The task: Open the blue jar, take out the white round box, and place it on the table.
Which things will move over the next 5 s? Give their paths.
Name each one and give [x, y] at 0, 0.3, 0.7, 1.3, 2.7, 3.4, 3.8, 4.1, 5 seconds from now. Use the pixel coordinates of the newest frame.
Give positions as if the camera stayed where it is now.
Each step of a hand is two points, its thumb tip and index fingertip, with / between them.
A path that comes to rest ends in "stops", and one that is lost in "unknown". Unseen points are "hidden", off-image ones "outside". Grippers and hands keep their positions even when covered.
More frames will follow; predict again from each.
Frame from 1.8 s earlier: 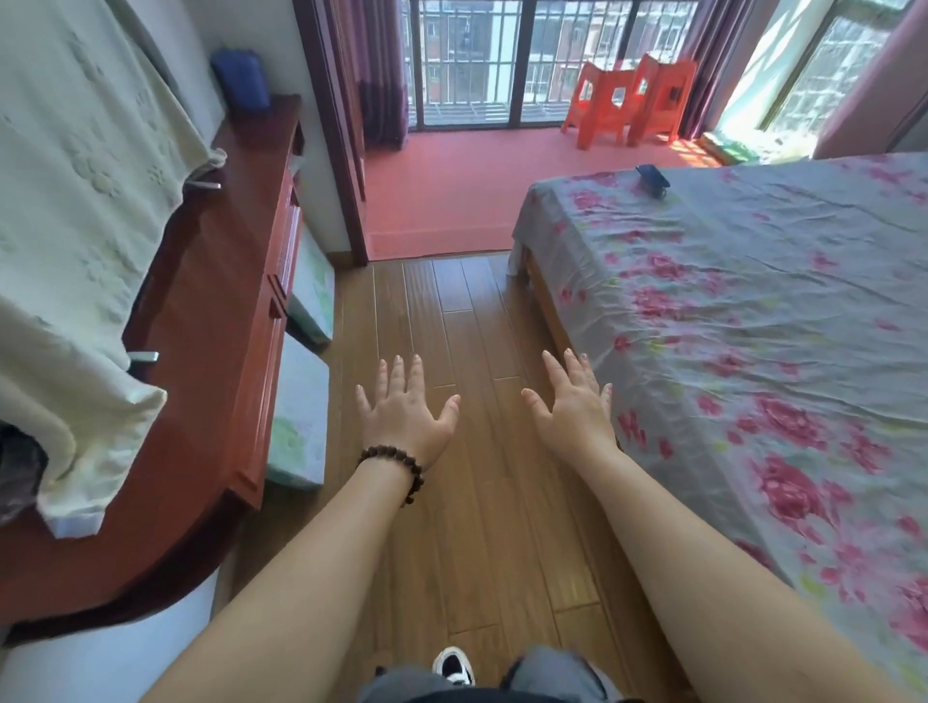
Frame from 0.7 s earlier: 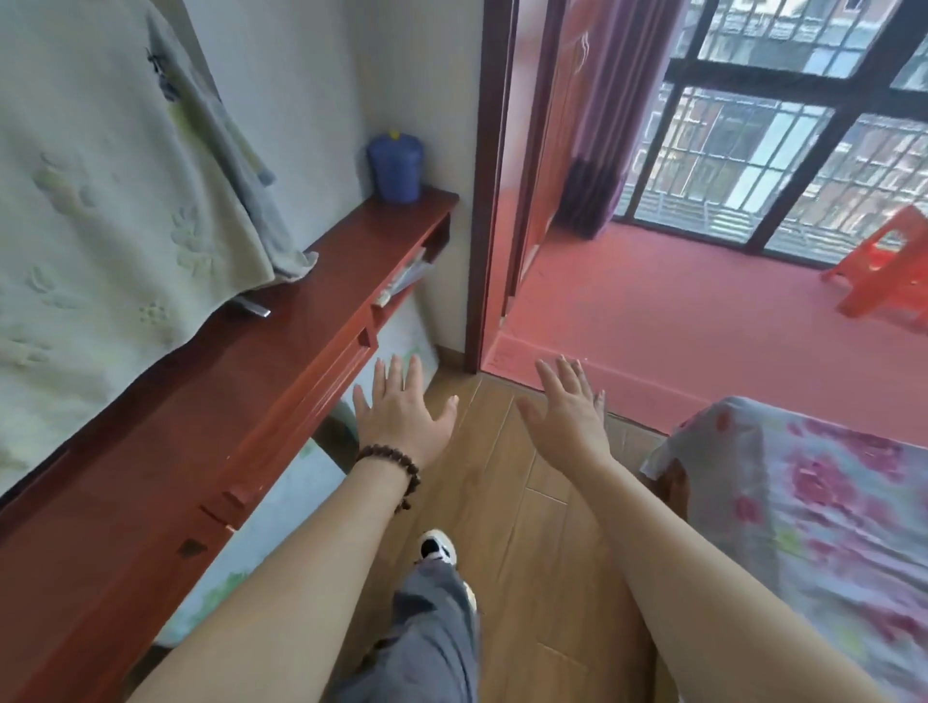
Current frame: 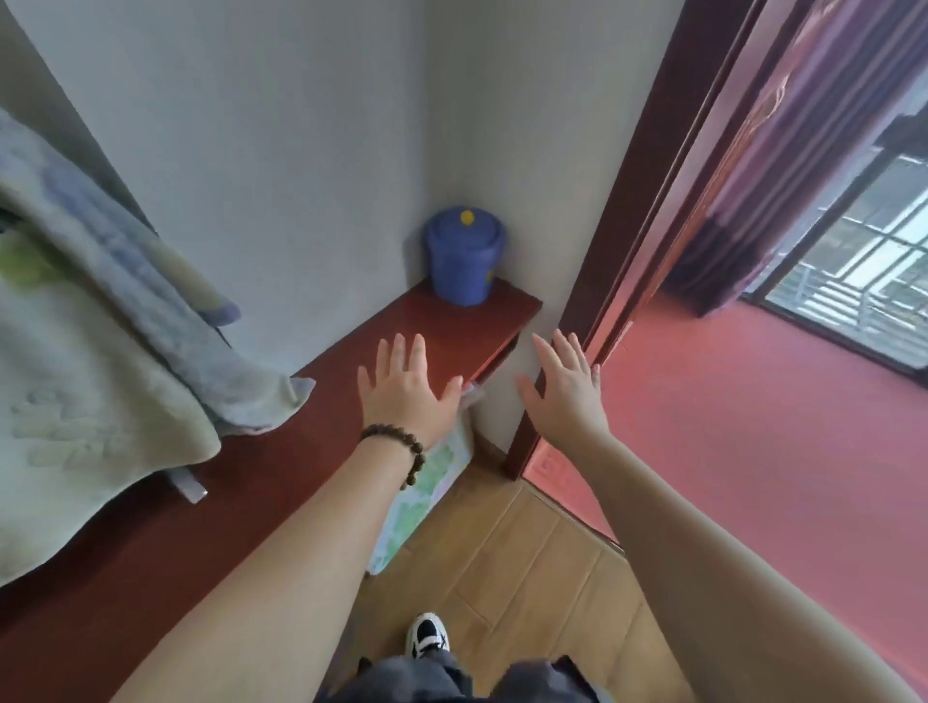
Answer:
blue jar lid with yellow knob: [465, 226] [465, 226] [465, 226] [463, 230] [512, 307] stops
white round box: hidden hidden hidden hidden [472, 251] [472, 251] [472, 251] [467, 267] [468, 212]
left hand: [454, 374]/[415, 332] [447, 304]/[404, 276] [479, 248]/[425, 225] [486, 249]/[432, 230] [478, 256]/[427, 230] [479, 255]/[428, 228] [477, 255]/[428, 227] stops
right hand: [520, 373]/[538, 333] [504, 293]/[515, 259] [500, 241]/[499, 210] [464, 234]/[460, 208] [518, 301]/[518, 297] [512, 258]/[519, 237] [469, 246]/[456, 247] [455, 251]/[455, 263] [483, 213]/[473, 197]

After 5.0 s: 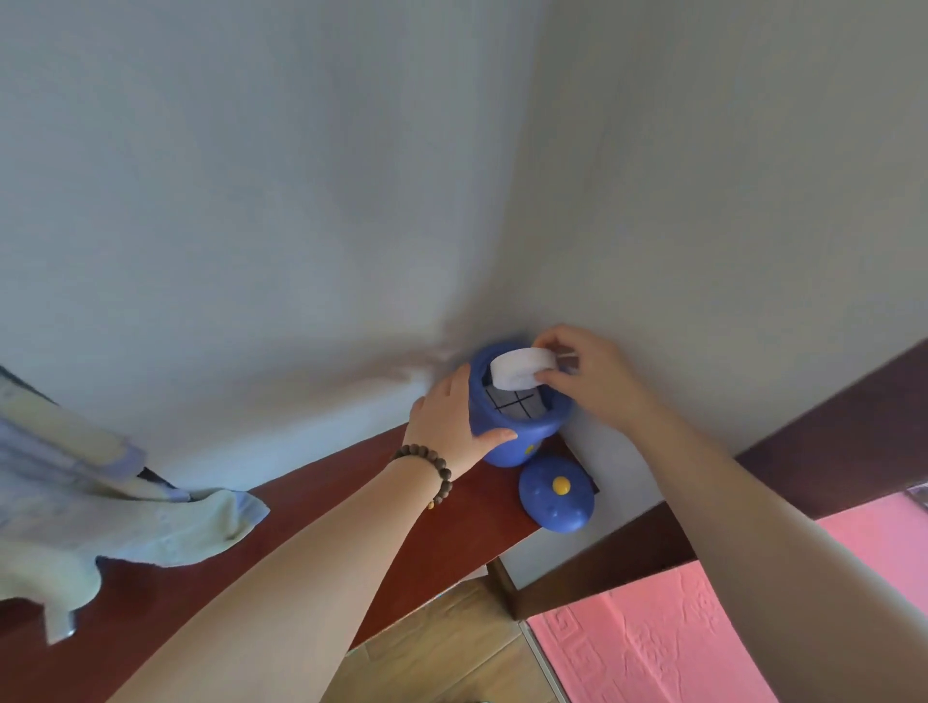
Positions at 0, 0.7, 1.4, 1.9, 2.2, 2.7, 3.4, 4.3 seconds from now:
blue jar lid with yellow knob: [557, 493] [557, 493] [557, 493] [557, 493] [557, 493] [548, 490] [581, 446] [513, 381]
white round box: [522, 368] [180, 586] [118, 642] [111, 645] stops
left hand: [511, 426]/[474, 364] [142, 619]/[55, 587] outside [196, 621]/[133, 575] [387, 527]/[350, 467] [518, 443]/[465, 365] [529, 430]/[468, 363] [527, 431]/[469, 364]
right hand: [541, 377]/[534, 352] [200, 586]/[186, 565] [199, 685]/[121, 677] [269, 604]/[245, 562] [439, 527]/[436, 492] [552, 490]/[566, 462] [597, 449]/[595, 426] [524, 377]/[520, 360]

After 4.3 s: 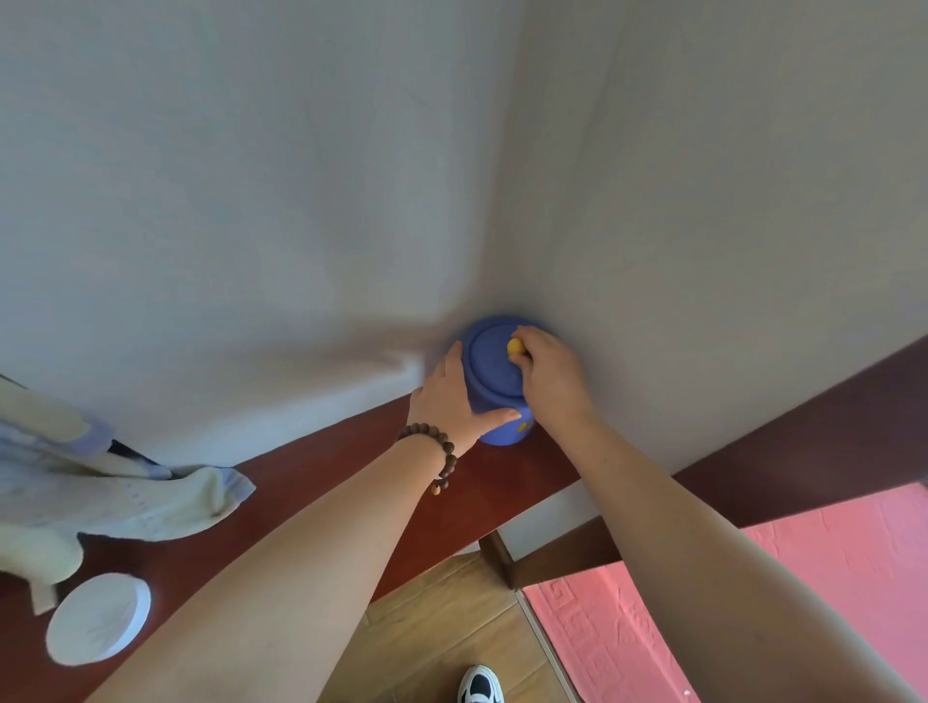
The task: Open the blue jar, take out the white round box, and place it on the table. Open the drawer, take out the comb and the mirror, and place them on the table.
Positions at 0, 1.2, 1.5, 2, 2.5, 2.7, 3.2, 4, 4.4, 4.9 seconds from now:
blue jar lid with yellow knob: [505, 358] [499, 410] hidden hidden hidden hidden hidden hidden hidden hidden
left hand: [518, 410]/[460, 339] outside outside outside outside outside outside outside outside outside
right hand: [517, 354]/[514, 336] outside/[159, 676] outside outside outside outside [204, 699]/outside outside outside outside

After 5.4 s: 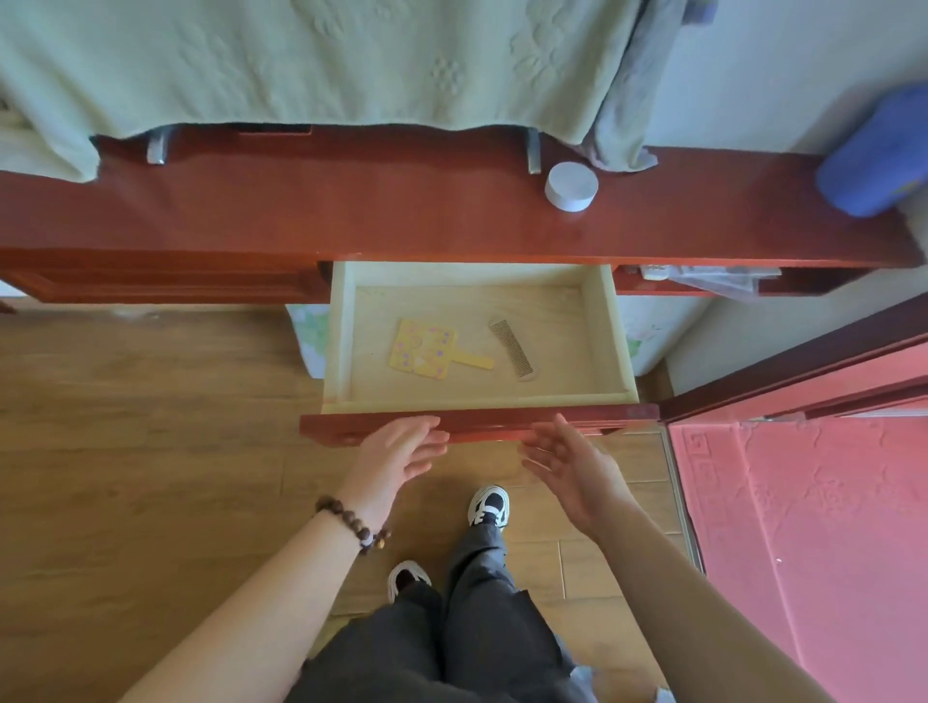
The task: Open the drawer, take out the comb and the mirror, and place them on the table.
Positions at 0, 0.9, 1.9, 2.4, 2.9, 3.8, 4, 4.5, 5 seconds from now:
yellow hand mirror: [431, 349] [406, 383] [405, 381] [409, 309] [426, 205] [435, 197] [439, 190] stops
beige comb: [510, 348] [497, 386] [510, 366] [518, 300] [513, 246] [509, 229] [504, 214] [506, 201] [506, 201]
left hand: [425, 424]/[440, 424] [455, 353]/[472, 338] [465, 359]/[468, 353] [458, 281]/[467, 273] [444, 202]/[462, 212] [475, 226]/[431, 184] [470, 225]/[434, 179] [458, 248]/[423, 213] [453, 404]/[417, 375]
right hand: [551, 419]/[530, 430] [512, 356]/[527, 337] [515, 336]/[519, 338] [518, 266]/[522, 264] [510, 211]/[518, 207] [501, 238]/[511, 211] [490, 227]/[504, 199] [510, 255]/[520, 224] [510, 400]/[557, 357]

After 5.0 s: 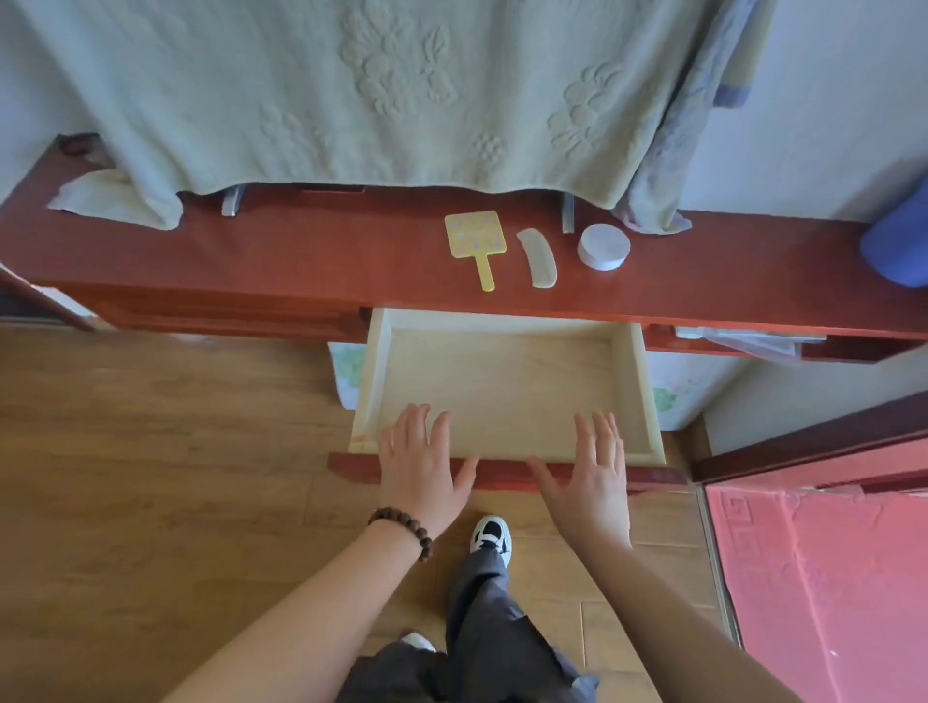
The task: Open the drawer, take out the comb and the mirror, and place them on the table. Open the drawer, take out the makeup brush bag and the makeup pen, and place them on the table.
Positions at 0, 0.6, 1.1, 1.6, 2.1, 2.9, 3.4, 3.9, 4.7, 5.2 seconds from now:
red-fronted wooden drawer: [505, 399] [506, 400] [505, 378] [504, 345] [499, 342] [507, 338] stops
red-fronted wooden drawer: [218, 315] [218, 315] [218, 315] [218, 315] [218, 315] [218, 315] [218, 315] [218, 315] [252, 333] [261, 340]
left hand: [475, 453]/[442, 420] [475, 479]/[360, 470] [478, 405]/[371, 402] [479, 333]/[387, 335] [478, 312]/[390, 313] [331, 373]/[288, 355] [121, 412]/[89, 386] [115, 381]/[96, 357] [134, 314]/[190, 334] [136, 330]/[187, 347]
right hand: [531, 454]/[581, 413] [527, 482]/[633, 490] [533, 406]/[619, 416] [532, 336]/[611, 347] [530, 315]/[606, 327] [416, 347]/[439, 330] [238, 392]/[270, 370] [229, 383]/[261, 370] [323, 337]/[312, 342] [326, 341]/[313, 358]

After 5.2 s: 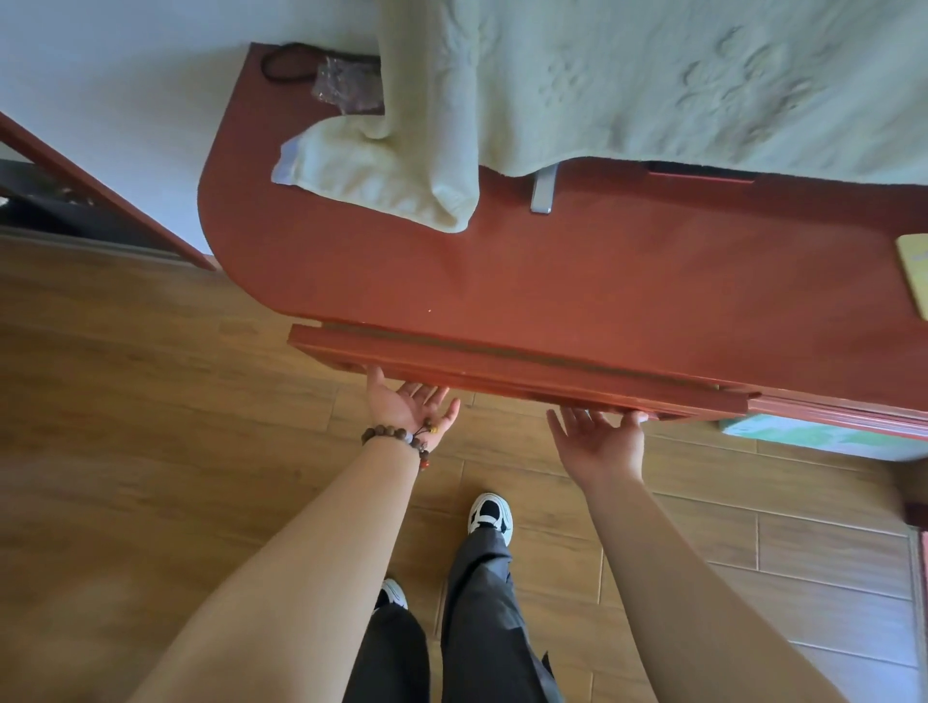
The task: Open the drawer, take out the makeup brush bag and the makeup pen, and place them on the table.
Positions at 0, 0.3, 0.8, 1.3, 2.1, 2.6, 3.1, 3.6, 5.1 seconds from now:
red-fronted wooden drawer: [515, 374] [513, 411] [508, 442] [504, 455] [492, 498] stops
dark brown makeup pen: hidden [516, 400] [516, 400] [516, 400] [516, 400] [485, 462] [481, 464] [527, 373] [695, 274]
thin rose-gold makeup brush: hidden [565, 384] [565, 384] [565, 384] [565, 384] [505, 496] [515, 486] [621, 423] [771, 268]
left hand: [379, 365]/[423, 377] [367, 430]/[415, 433] [341, 533]/[394, 525] [333, 576]/[388, 569] [453, 586]/[438, 533] [500, 498]/[460, 474] [481, 490]/[469, 487] [543, 409]/[534, 405] [555, 329]/[544, 323]
right hand: [635, 403]/[583, 405] [625, 464]/[577, 449] [618, 573]/[566, 546] [608, 627]/[563, 596] [527, 615]/[524, 599] [507, 509]/[528, 494] [539, 510]/[531, 506] [611, 440]/[614, 440] [711, 327]/[738, 293]

